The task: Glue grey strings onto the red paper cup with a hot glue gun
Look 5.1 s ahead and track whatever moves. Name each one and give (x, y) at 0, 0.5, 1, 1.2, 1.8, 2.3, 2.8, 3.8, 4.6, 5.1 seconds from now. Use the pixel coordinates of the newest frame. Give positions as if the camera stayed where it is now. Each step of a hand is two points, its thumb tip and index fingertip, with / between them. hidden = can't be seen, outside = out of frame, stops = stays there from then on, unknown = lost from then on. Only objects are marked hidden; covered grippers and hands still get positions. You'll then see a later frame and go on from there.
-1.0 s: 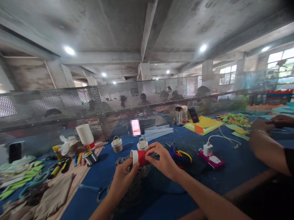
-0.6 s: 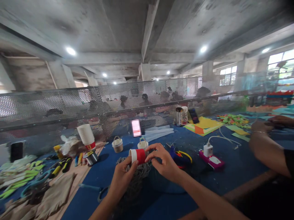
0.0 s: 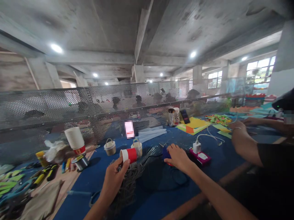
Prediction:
blue hot glue gun: (166, 153) (166, 148) (156, 139) (151, 149) (152, 153) (154, 150) (152, 154) (151, 154) (150, 154) (154, 146)
left hand: (129, 160)/(130, 153) (128, 159)/(131, 154) (127, 159)/(129, 154) (127, 158)/(128, 153) (125, 157)/(127, 153) (124, 155)/(124, 155) (128, 156)/(127, 154) (130, 158)/(129, 154) (128, 158)/(126, 153) (135, 163)/(134, 160)
right hand: (166, 158)/(169, 152) (170, 152)/(171, 149) (152, 146)/(152, 148) (147, 155)/(148, 156) (148, 159)/(150, 161) (150, 156)/(150, 155) (149, 160)/(149, 160) (148, 161)/(150, 162) (147, 161)/(150, 162) (149, 152)/(145, 153)

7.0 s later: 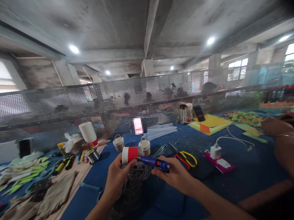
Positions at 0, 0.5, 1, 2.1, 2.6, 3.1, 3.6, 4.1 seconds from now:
right hand: (154, 172)/(160, 172) (154, 172)/(159, 172) (153, 172)/(162, 172) (154, 171)/(163, 173) (154, 169)/(162, 171) (154, 170)/(164, 172) (155, 167)/(164, 170) (156, 165)/(161, 166)

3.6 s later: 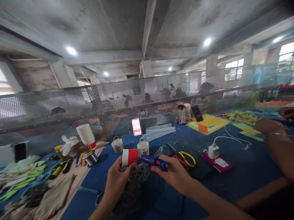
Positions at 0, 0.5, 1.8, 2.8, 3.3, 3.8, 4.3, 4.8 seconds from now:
blue hot glue gun: (154, 162) (156, 159) (158, 155) (168, 147) (176, 157) (177, 157) stops
left hand: (136, 161)/(133, 156) (136, 163)/(134, 157) (136, 164)/(135, 158) (133, 159)/(131, 153) (133, 160)/(131, 154) (132, 160)/(133, 154) (130, 162)/(133, 153) (133, 167)/(138, 157)
right hand: (154, 169)/(163, 171) (155, 166)/(159, 167) (156, 163)/(154, 164) (173, 153)/(172, 145) (182, 161)/(180, 154) (165, 160)/(163, 157) (138, 164)/(133, 159) (140, 163)/(139, 163)

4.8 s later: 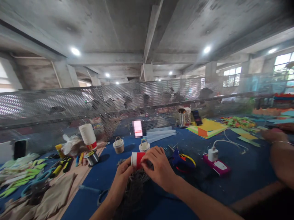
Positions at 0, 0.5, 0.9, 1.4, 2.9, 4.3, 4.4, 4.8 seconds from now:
left hand: (138, 166)/(142, 157) (143, 167)/(142, 158) (144, 166)/(144, 159) (143, 167)/(143, 162) (143, 170)/(144, 163) (138, 163)/(142, 159) (138, 164)/(141, 159) (140, 164)/(144, 157)
right hand: (144, 162)/(143, 163) (149, 158)/(149, 158) (148, 156)/(149, 157) (149, 156)/(150, 156) (150, 157)/(151, 157) (150, 153)/(147, 152) (149, 156)/(147, 151) (150, 161)/(147, 152)

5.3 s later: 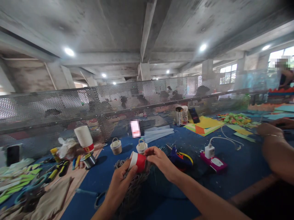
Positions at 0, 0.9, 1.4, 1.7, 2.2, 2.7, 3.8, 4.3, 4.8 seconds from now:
red and white paper cup: (139, 162) (139, 162) (138, 161) (138, 161) (138, 162) (136, 160) (112, 169) (107, 172) (110, 170)
bundle of grey string: (135, 184) (135, 184) (135, 184) (135, 184) (135, 184) (135, 184) (125, 195) (124, 195) (123, 193)
right hand: (148, 159)/(145, 153) (148, 158)/(146, 153) (145, 162)/(145, 152) (145, 161)/(145, 152) (146, 161)/(145, 153) (152, 149)/(149, 148) (145, 176)/(143, 176) (141, 180)/(136, 179) (137, 200)/(138, 196)

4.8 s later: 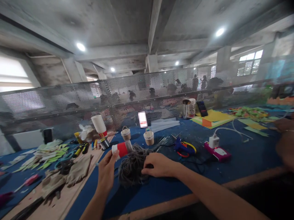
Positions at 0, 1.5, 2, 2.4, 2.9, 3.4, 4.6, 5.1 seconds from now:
red and white paper cup: (122, 149) (137, 133) stops
bundle of grey string: (132, 167) (137, 161) (138, 161) (139, 161) (137, 163) (139, 166) (141, 165) (141, 164)
left hand: (121, 151)/(122, 149) (136, 131)/(135, 127) unknown
right hand: (143, 173)/(144, 171) (144, 174)/(146, 172) (144, 178)/(147, 175) (144, 178)/(147, 176) (145, 176)/(147, 174) (147, 168)/(148, 163) (150, 156)/(148, 155) (150, 152)/(148, 151)

